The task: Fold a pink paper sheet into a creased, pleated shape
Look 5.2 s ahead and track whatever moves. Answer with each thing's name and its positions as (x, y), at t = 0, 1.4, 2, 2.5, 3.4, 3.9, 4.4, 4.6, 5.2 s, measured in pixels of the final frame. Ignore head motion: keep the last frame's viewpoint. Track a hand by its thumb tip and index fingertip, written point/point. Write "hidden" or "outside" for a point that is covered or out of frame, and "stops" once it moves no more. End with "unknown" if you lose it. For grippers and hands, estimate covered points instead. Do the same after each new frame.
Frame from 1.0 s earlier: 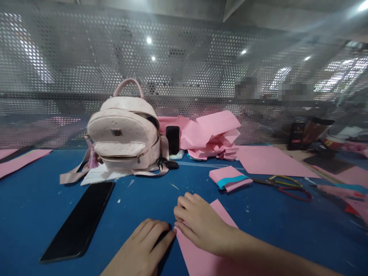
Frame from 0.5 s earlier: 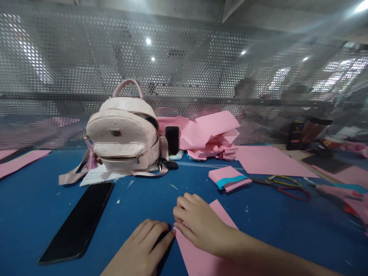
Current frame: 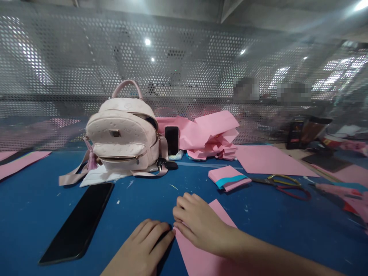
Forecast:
pink paper sheet: (212, 253) (225, 272) (224, 271) (223, 270) (223, 268) (223, 268) (223, 268) (223, 268) (221, 266)
left hand: (150, 245)/(178, 231) outside outside/(194, 271) outside outside outside outside outside (150, 264)/(176, 240)

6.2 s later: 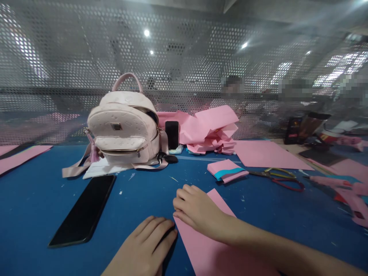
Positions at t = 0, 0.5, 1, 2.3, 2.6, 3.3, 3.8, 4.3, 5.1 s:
pink paper sheet: (217, 246) (225, 259) (228, 266) (235, 275) outside (229, 269) (230, 264) (229, 262) (227, 259)
left hand: (164, 244)/(179, 233) outside outside outside outside unknown

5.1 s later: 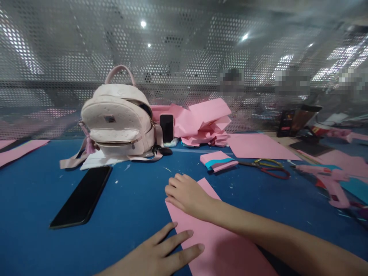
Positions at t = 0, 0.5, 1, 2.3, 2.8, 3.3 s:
left hand: outside/(200, 248) outside/(201, 248) outside/(201, 248) (180, 267)/(192, 240) (184, 267)/(190, 237) (185, 275)/(194, 240)
right hand: (165, 199)/(170, 196) (166, 199)/(170, 197) (166, 199)/(171, 197) outside/(177, 254) (221, 256)/(203, 208) (211, 232)/(200, 188)

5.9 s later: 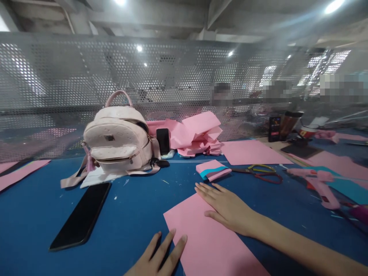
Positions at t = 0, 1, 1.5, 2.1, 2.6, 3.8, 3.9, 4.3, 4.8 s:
pink paper sheet: (207, 240) (220, 255) (186, 242) (202, 238) (205, 236) (182, 217) (182, 219) (181, 222) (171, 233)
left hand: outside/(195, 255) (197, 215)/(196, 202) (184, 187)/(184, 160) (232, 183)/(233, 171) (165, 192)/(165, 175) (156, 189)/(161, 189) (155, 186)/(161, 190) (157, 214)/(163, 189) (151, 204)/(164, 200)
right hand: (204, 213)/(194, 190) (217, 212)/(204, 210) (217, 210)/(205, 194) (218, 201)/(210, 188) (224, 209)/(225, 212) (212, 210)/(207, 205) (212, 208)/(204, 195) (213, 200)/(205, 195) (214, 226)/(199, 225)

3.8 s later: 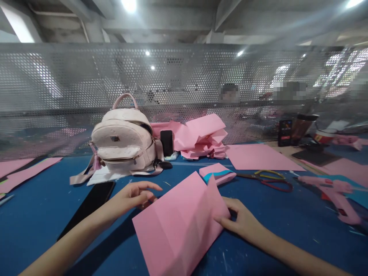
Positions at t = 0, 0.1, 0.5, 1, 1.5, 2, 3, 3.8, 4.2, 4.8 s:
pink paper sheet: (181, 221) (181, 222) (180, 225) (170, 236) (167, 235) (163, 233) stops
left hand: (156, 191)/(162, 191) (155, 188)/(162, 192) (156, 216)/(164, 191) (151, 205)/(165, 202) outside/(194, 266) (178, 275)/(197, 270) (186, 258)/(190, 255) (180, 258)/(195, 257) (182, 259)/(195, 258) (183, 262)/(195, 259)
right hand: (213, 215)/(208, 210) (212, 213)/(206, 200) (214, 205)/(206, 200) (214, 232)/(199, 230) (209, 270)/outside (193, 253)/(200, 254) (192, 240)/(197, 244) (190, 236)/(195, 242) stops

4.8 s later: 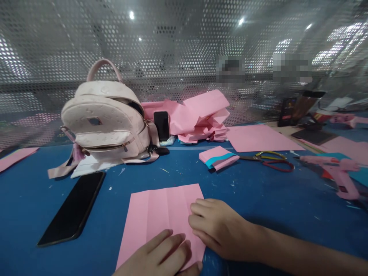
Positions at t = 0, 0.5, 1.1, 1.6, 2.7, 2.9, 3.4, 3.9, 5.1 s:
left hand: (190, 263)/(202, 256) (186, 262)/(196, 257) (190, 268)/(201, 264) (188, 269)/(201, 260) (187, 265)/(204, 257) (189, 263)/(203, 256) (187, 268)/(202, 258) (184, 275)/(202, 260) (185, 261)/(203, 258)
right hand: (194, 228)/(199, 235) (196, 229)/(201, 233) (195, 232)/(201, 233) (193, 231)/(198, 231) outside/(204, 255) (232, 270)/(208, 238) (223, 232)/(217, 231) (213, 232)/(216, 235) (192, 222)/(197, 223)

